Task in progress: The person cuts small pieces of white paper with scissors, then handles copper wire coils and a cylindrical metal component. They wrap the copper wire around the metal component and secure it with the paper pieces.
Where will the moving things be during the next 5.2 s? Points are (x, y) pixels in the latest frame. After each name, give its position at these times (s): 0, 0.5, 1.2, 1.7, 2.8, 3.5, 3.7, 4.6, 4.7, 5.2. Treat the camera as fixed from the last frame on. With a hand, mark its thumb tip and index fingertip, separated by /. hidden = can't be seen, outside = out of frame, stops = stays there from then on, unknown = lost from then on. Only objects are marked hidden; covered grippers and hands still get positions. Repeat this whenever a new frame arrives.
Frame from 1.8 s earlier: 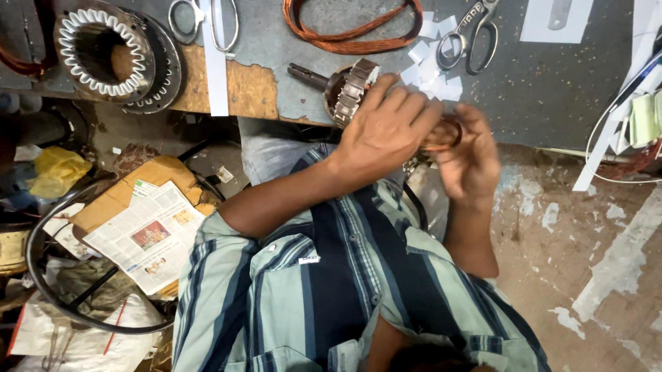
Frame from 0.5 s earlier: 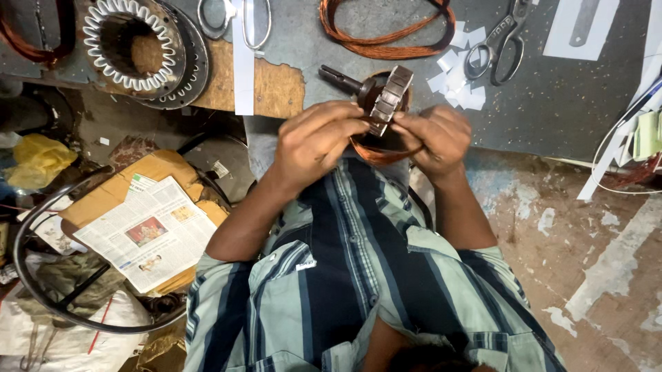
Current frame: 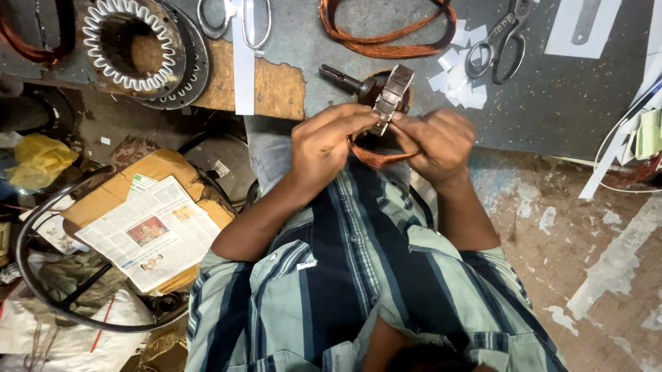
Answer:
slotted metal rotor with shaft: (387, 98) (383, 99) (385, 97) (384, 103) (380, 101) (373, 107) (372, 108) (398, 95) stops
small copper wire coil: (381, 155) (402, 114) (404, 100) hidden (394, 116) (410, 122) (431, 134) (439, 124) stops
left hand: (344, 127)/(370, 113) (353, 104)/(367, 85) (374, 99)/(388, 82) (373, 97)/(379, 81) (367, 101)/(371, 84) (401, 123)/(421, 83) (405, 132)/(420, 85) (410, 152)/(419, 131) (402, 146)/(414, 128) (398, 154)/(403, 138)
right hand: (391, 124)/(396, 118) (412, 122)/(409, 113) (407, 110)/(411, 91) (403, 110)/(409, 99) (405, 108)/(402, 97) (439, 126)/(430, 119) (474, 126)/(478, 108) (423, 156)/(432, 141) (419, 149)/(430, 132) (416, 145)/(421, 135)

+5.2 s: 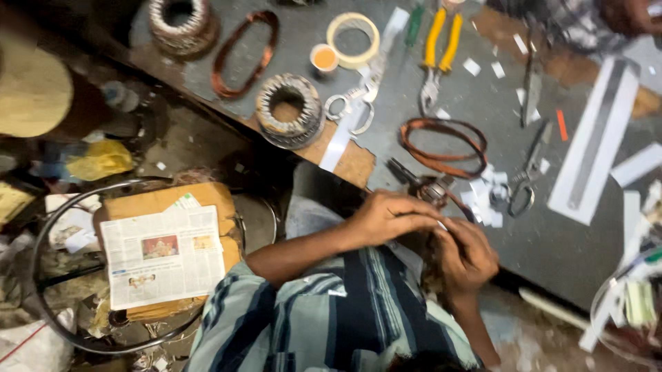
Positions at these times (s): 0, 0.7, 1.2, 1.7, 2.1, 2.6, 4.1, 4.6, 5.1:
small copper wire coil: (462, 208) (462, 208) (462, 208) (462, 208) (462, 208) (462, 208) (462, 208) (444, 194) (446, 197)
small white paper piece: (442, 224) (436, 191) (433, 191) hidden hidden hidden hidden hidden hidden
small white paper piece: hidden hidden hidden hidden hidden hidden (429, 236) (419, 197) hidden
left hand: (430, 220)/(437, 210) (423, 183)/(424, 177) (421, 186)/(425, 180) (412, 185)/(420, 172) (411, 191)/(419, 177) (435, 249)/(446, 234) (420, 230)/(421, 224) (407, 202)/(407, 190) (406, 204)/(408, 191)
right hand: (443, 221)/(448, 215) (450, 201)/(455, 199) (435, 209)/(447, 197) (512, 232)/(517, 223) (471, 235)/(493, 222) (485, 249)/(488, 246) (428, 237)/(436, 231) (428, 209)/(430, 201) (425, 198)/(454, 188)

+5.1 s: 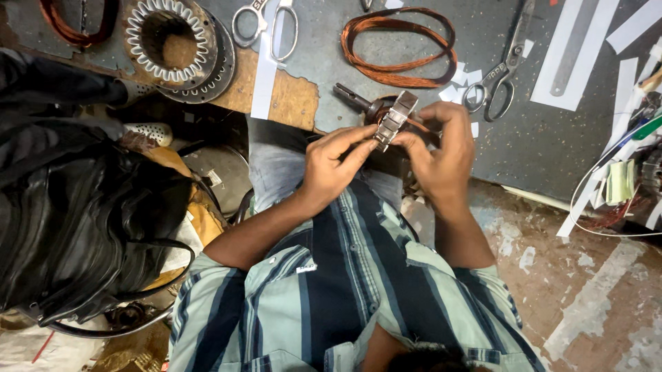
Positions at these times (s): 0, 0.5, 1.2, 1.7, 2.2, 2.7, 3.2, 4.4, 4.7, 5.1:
slotted metal rotor with shaft: (392, 119) (396, 120) (406, 120) (391, 112) (385, 114) (380, 124) (394, 113) stops
small copper wire coil: (417, 125) hidden hidden hidden hidden hidden (393, 157) (385, 157) (380, 157) (379, 152)
left hand: (371, 142)/(371, 126) (374, 150)/(372, 133) (390, 175)/(379, 153) (432, 158)/(453, 131) (427, 165)/(429, 161) (396, 176)/(403, 167) (366, 159)/(374, 147) (365, 146)/(378, 136) (369, 140)/(378, 132) (368, 134)/(373, 126)
right hand: (392, 131)/(425, 112) (405, 135)/(416, 115) (417, 114)/(409, 96) (419, 128)/(417, 111) (413, 141)/(411, 127) (398, 151)/(391, 129) (411, 147)/(407, 135) (395, 152)/(405, 140) stops

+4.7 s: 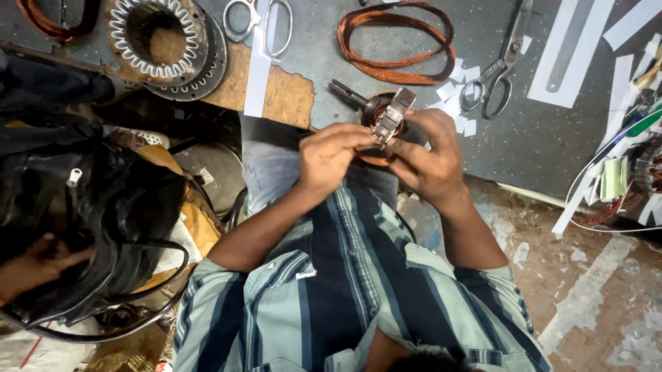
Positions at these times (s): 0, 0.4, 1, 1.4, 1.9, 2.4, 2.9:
left hand: (363, 141)/(373, 133) (362, 134)/(368, 127) (349, 138)/(364, 132) (350, 135)/(368, 129) (352, 135)/(366, 136) (350, 136)/(367, 131) (357, 128)/(367, 120)

